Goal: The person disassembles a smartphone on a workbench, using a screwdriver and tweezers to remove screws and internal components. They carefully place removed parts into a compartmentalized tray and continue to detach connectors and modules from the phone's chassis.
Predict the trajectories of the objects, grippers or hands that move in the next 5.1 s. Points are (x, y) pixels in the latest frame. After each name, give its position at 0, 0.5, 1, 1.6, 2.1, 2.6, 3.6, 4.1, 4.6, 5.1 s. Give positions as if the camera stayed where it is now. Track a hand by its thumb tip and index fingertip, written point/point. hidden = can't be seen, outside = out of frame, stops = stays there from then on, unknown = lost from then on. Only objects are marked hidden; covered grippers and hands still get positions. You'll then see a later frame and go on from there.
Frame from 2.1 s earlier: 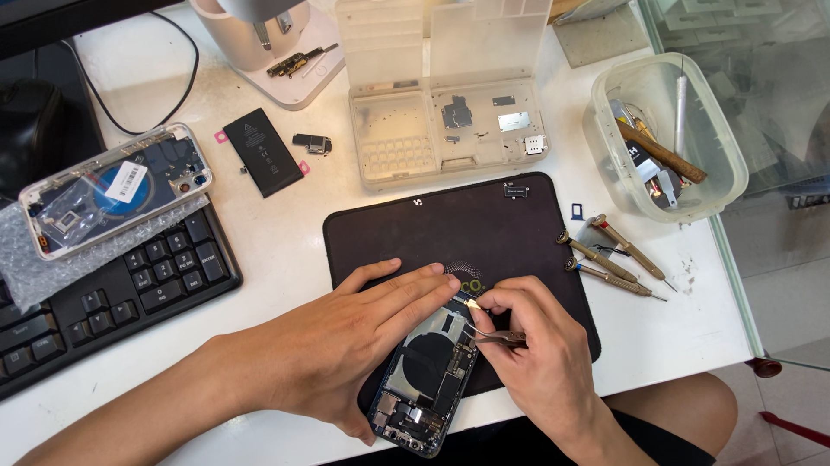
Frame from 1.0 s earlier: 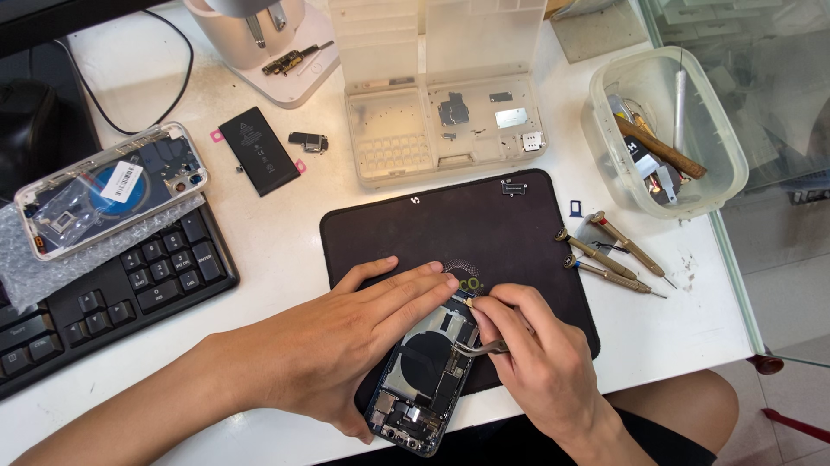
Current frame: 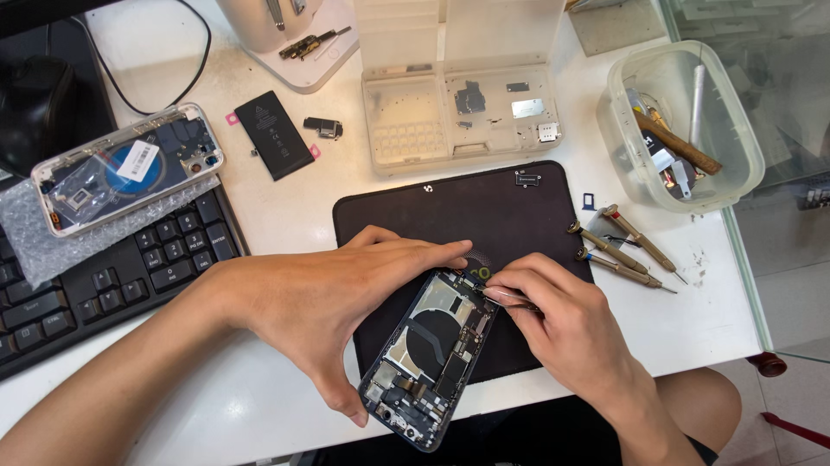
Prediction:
curved metal tweezers: (516, 299) (523, 299) (520, 332) (535, 323) (526, 296) (519, 294) (515, 303) (517, 307) (511, 307) (510, 310)
left hand: (348, 426)/(455, 246) (363, 423)/(455, 234) (359, 424)/(453, 229) (373, 411)/(451, 226) (379, 413)/(448, 226) (374, 412)/(451, 227) (388, 452)/(468, 286) (392, 457)/(465, 284) (386, 455)/(465, 285) (384, 453)/(465, 284)
right hand: (497, 300)/(496, 284) (505, 299)/(498, 275) (506, 327)/(489, 295) (513, 321)/(497, 294) (497, 298)/(491, 279) (496, 293)/(495, 280) (486, 306)/(493, 284) stops

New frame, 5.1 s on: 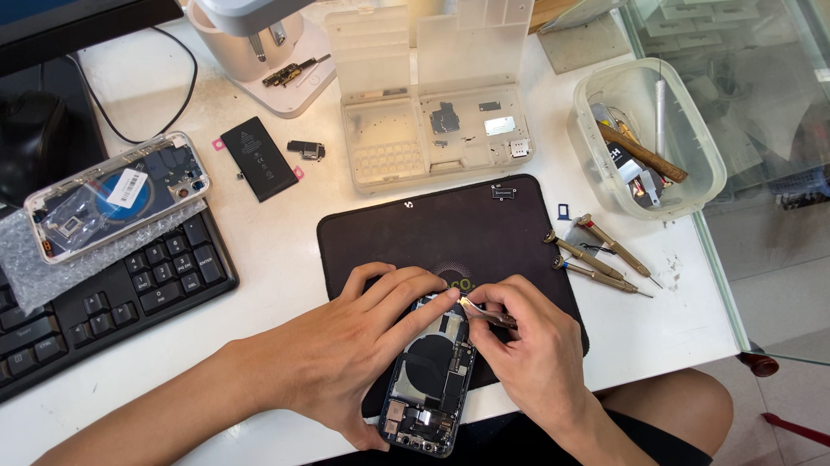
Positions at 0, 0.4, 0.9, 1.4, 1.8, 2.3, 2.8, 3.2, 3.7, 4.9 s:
curved metal tweezers: (494, 317) (495, 322) (493, 324) (505, 324) (501, 326) (503, 325) (501, 322) (483, 334) (483, 329) (496, 332)

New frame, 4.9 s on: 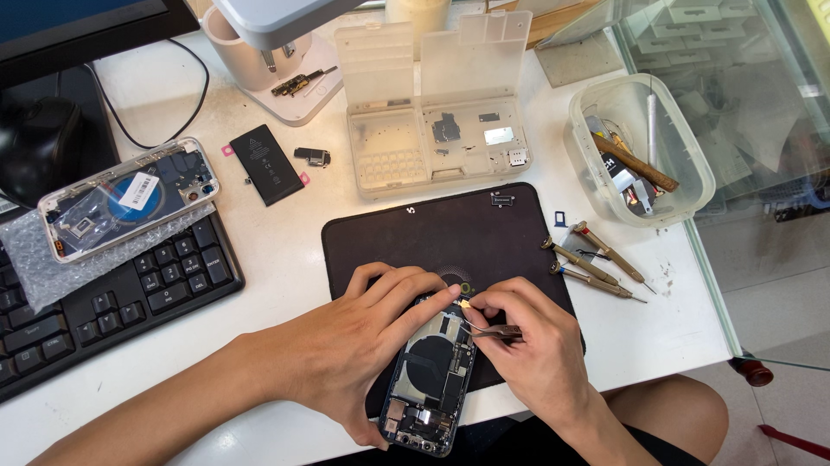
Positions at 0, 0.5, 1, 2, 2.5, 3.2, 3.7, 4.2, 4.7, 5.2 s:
opened blue smartphone chassis: (429, 370) (430, 371) (430, 371) (422, 365) (424, 337) (406, 312) stops
curved metal tweezers: (498, 333) (497, 328) (492, 313) (533, 322) (526, 334) (515, 341) (520, 332) stops
left hand: (375, 461)/(452, 292) (373, 461)/(454, 291) (371, 458)/(454, 289) (356, 438)/(445, 284) (459, 377)/(446, 261) (440, 351)/(459, 286) (443, 350)/(460, 296) (426, 358)/(466, 315) (427, 359)/(473, 319) (421, 350)/(471, 316)
right hand: (466, 316)/(476, 301) (470, 324)/(478, 302) (475, 322)/(480, 300) (507, 327)/(509, 295) (528, 346)/(522, 313) (511, 350)/(509, 318) (515, 339)/(511, 309) stops

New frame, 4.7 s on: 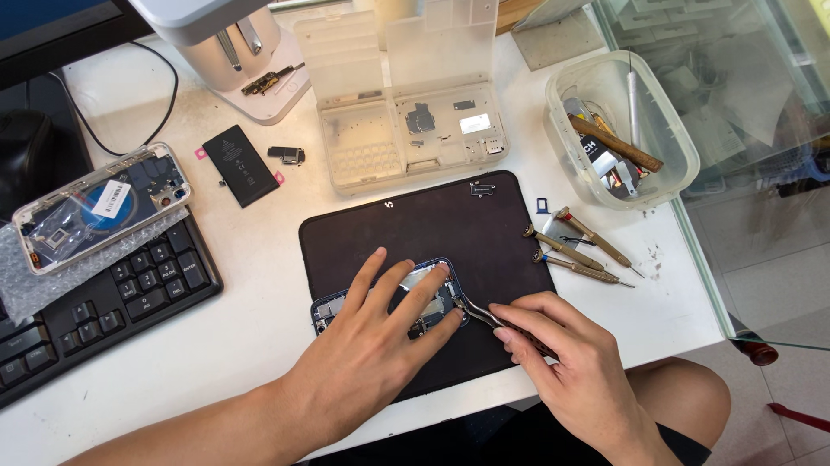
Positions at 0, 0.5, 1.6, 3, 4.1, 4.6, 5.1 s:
curved metal tweezers: (506, 329) (510, 329) (507, 328) (521, 342) (510, 342) (508, 341) (503, 340)
right hand: (504, 337)/(497, 306) (503, 336)/(497, 306) (502, 331)/(500, 304) (515, 346)/(515, 320) (499, 356)/(497, 327) (493, 356)/(492, 327) (495, 344)/(496, 313)

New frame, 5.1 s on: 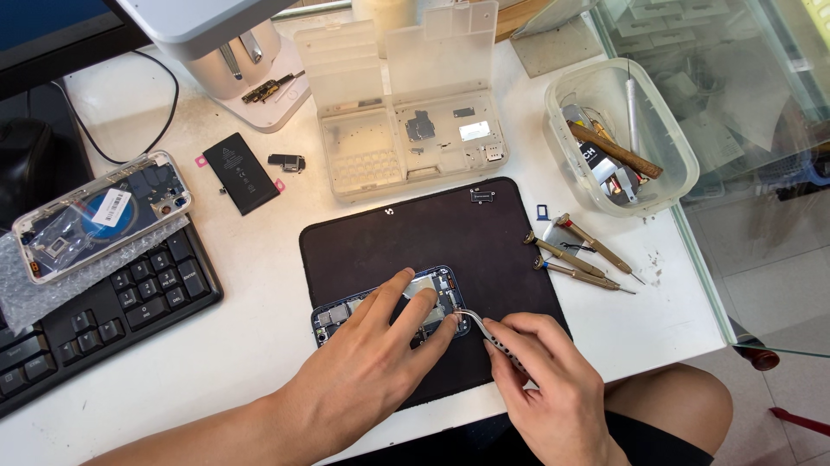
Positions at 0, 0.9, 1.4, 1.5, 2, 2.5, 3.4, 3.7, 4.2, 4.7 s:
curved metal tweezers: (501, 346) (491, 349) (496, 355) (498, 355) (499, 355) (501, 357) (496, 347) (520, 351) (525, 346) (529, 346)
left hand: (405, 365)/(449, 316) (436, 342)/(439, 305) (451, 342)/(452, 323) (450, 334)/(447, 320) (444, 327)/(437, 316) (441, 319)/(437, 311) (416, 338)/(414, 323) (403, 300)/(400, 286) (382, 245)/(398, 221) (406, 218)/(406, 209)
right hand: (493, 350)/(494, 319) (486, 355)/(486, 326) (485, 355)/(486, 325) (485, 353)/(487, 326) (489, 355)/(493, 327) (491, 354)/(494, 329) (494, 353)/(491, 328) (504, 344)/(512, 329) (509, 342)/(520, 321) (509, 341)/(521, 320)

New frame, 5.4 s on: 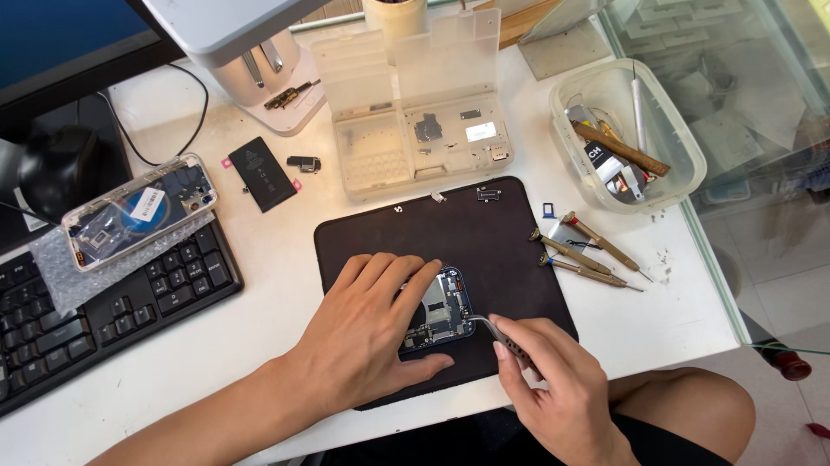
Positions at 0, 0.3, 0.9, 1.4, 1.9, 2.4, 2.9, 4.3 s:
opened blue smartphone chassis: (401, 318) (400, 319) (431, 310) (435, 303) (442, 299) (435, 277) stops
curved metal tweezers: (510, 344) (518, 334) (644, 285) (645, 255) (649, 240) stops
precision screwdriver with blue band: (593, 274) (593, 274) (593, 274) (593, 274) (564, 271) (483, 324) (466, 333) (417, 340)
left hand: (445, 361)/(435, 260) (437, 352)/(428, 264) (426, 358)/(499, 314) (390, 357)/(415, 312) (431, 392)/(400, 324) (425, 370)/(405, 309) (427, 369)/(405, 317) (418, 369)/(404, 308)
right hand: (500, 342)/(501, 311) (503, 335)/(503, 298) (628, 282)/(631, 254) (629, 263)/(623, 232) (573, 287)/(574, 264) (466, 342)/(494, 272) (456, 353)/(469, 297) (467, 382)/(423, 360)

